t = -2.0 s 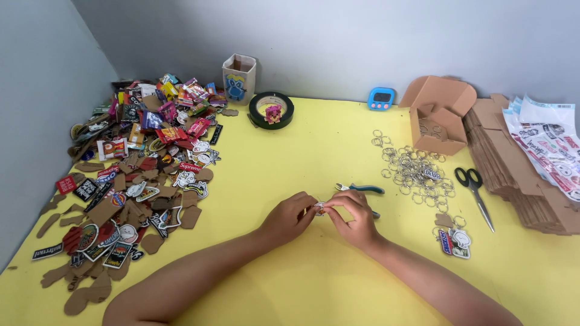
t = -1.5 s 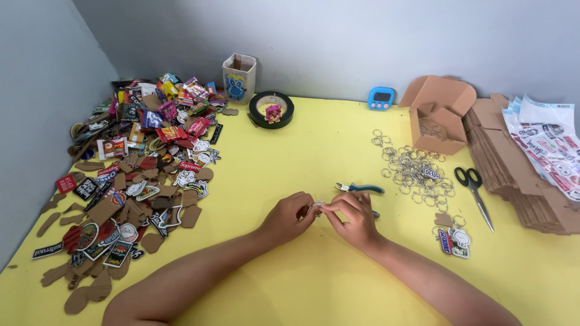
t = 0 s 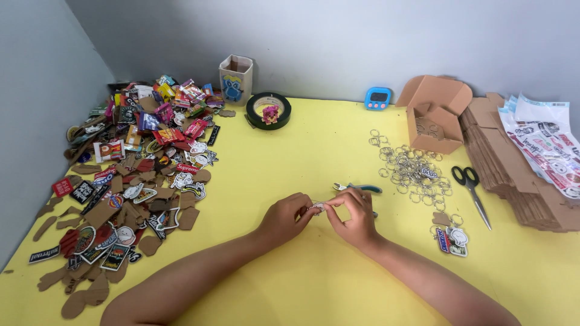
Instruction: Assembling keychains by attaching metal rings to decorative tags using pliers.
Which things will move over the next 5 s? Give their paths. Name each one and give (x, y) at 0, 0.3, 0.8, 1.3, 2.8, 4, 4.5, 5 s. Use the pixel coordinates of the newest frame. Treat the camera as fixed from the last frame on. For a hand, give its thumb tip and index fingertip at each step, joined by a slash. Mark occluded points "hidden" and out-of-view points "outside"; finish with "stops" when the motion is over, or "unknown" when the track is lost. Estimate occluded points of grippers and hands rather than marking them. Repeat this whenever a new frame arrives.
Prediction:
small white cartoon tag with cardboard back: (319, 207) (318, 210) (317, 211) (317, 212) (313, 193) (316, 204) stops
left hand: (314, 210)/(306, 214) (312, 214)/(306, 216) (314, 215)/(307, 217) (317, 214)/(310, 216) (307, 197)/(308, 188) (312, 206)/(312, 204) (313, 208)/(312, 206) (315, 212)/(314, 211)
right hand: (326, 204)/(329, 206) (319, 210)/(322, 214) (319, 212)/(321, 213) (321, 208)/(324, 207) (323, 219)/(323, 218) (326, 208)/(328, 209) (326, 207)/(328, 209) (324, 205)/(326, 205)

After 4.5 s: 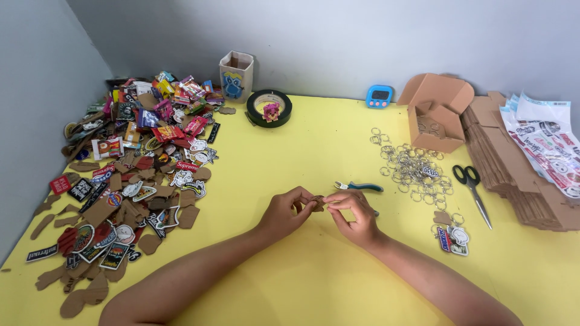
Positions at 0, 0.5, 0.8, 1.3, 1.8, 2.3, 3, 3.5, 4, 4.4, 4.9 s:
left hand: (314, 207)/(313, 205) (316, 211)/(315, 209) (317, 212)/(312, 208) (316, 210)/(310, 206) (314, 209)/(309, 206) (315, 209)/(309, 207) (315, 210)/(308, 207) (315, 214)/(307, 210) (310, 196)/(304, 193) (302, 195)/(320, 186) (314, 204)/(314, 204)

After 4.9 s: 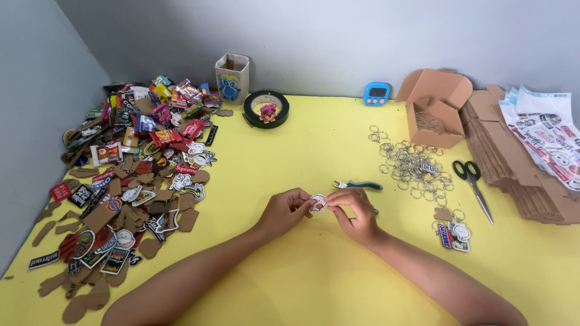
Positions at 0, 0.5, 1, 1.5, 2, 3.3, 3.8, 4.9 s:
small white cartoon tag with cardboard back: (317, 204) (317, 205) (318, 211) (314, 200) (313, 201) (312, 203) (312, 205) (317, 219)
metal key ring with short chain: hidden hidden hidden hidden hidden (373, 134) (372, 138) (326, 204)
left hand: (313, 204)/(314, 205) (313, 207)/(313, 207) (314, 214)/(314, 214) (312, 201)/(312, 201) (311, 203)/(309, 201) (309, 206)/(309, 203) (310, 207)/(310, 199) (325, 219)/(319, 214)
right hand: (329, 205)/(329, 205) (328, 203)/(328, 205) (320, 209)/(322, 208) (332, 198)/(335, 196) (380, 217)/(383, 216) (374, 139)/(374, 137) (379, 135)/(375, 136) (332, 203)/(328, 202)

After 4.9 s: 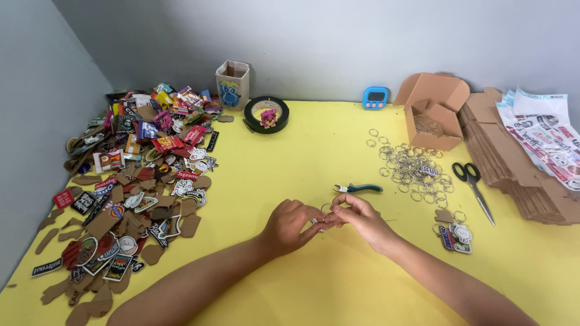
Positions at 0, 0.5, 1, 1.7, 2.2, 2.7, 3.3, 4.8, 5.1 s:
teal-handled pliers: (353, 191) (353, 191) (353, 191) (353, 191) (353, 191) (348, 192) (350, 186) (338, 222) (338, 222)
metal key ring with short chain: (327, 209) (327, 211) (324, 217) (324, 224) (327, 222) (317, 215) (314, 210) (322, 221) (321, 221)
left hand: (326, 224)/(321, 219) (322, 222)/(318, 215) (320, 221)/(317, 213) (324, 230)/(317, 225) (326, 228)/(323, 221) (320, 217)/(319, 212) (317, 211)/(315, 207) (321, 224)/(320, 223) (320, 223)/(318, 228)
right hand: (333, 208)/(330, 207) (332, 210)/(328, 208) (325, 222)/(323, 218) (326, 227)/(325, 224) (331, 226)/(332, 223) (336, 213)/(339, 188) (353, 196)/(346, 182) (335, 222)/(334, 216) (334, 222)/(335, 217)

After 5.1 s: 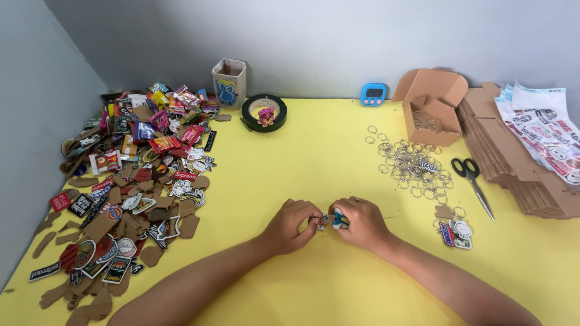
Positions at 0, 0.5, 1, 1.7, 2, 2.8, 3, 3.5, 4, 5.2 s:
teal-handled pliers: (337, 219) (336, 220) (336, 221) (339, 211) (341, 197) stops
left hand: (319, 221)/(317, 225) (316, 220)/(310, 228) (316, 222)/(312, 231) (316, 218)/(312, 230) (320, 216)/(323, 225) (325, 219)/(325, 214) (325, 219)/(319, 206) (326, 218)/(318, 208) (324, 221)/(323, 207) (321, 214)/(315, 207)
right hand: (334, 219)/(334, 214) (332, 221)/(333, 214) (332, 219)/(333, 215) (338, 214)/(335, 199) (335, 205)/(339, 188) (327, 219)/(327, 215) (327, 219)/(324, 215) (329, 221)/(329, 216) (328, 216)/(327, 214) (326, 213)/(323, 209)

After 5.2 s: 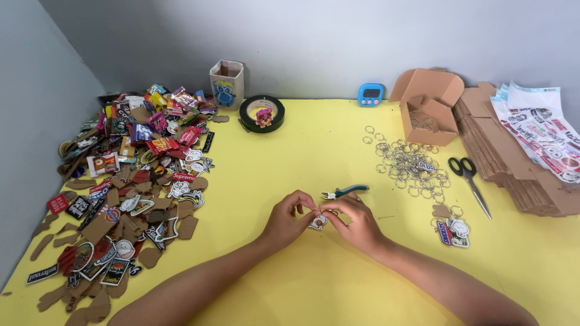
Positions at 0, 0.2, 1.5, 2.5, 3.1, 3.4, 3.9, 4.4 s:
left hand: (318, 214)/(313, 208) (319, 215)/(312, 209) (315, 225)/(311, 212) (319, 221)/(315, 218) (317, 221)/(314, 224) stops

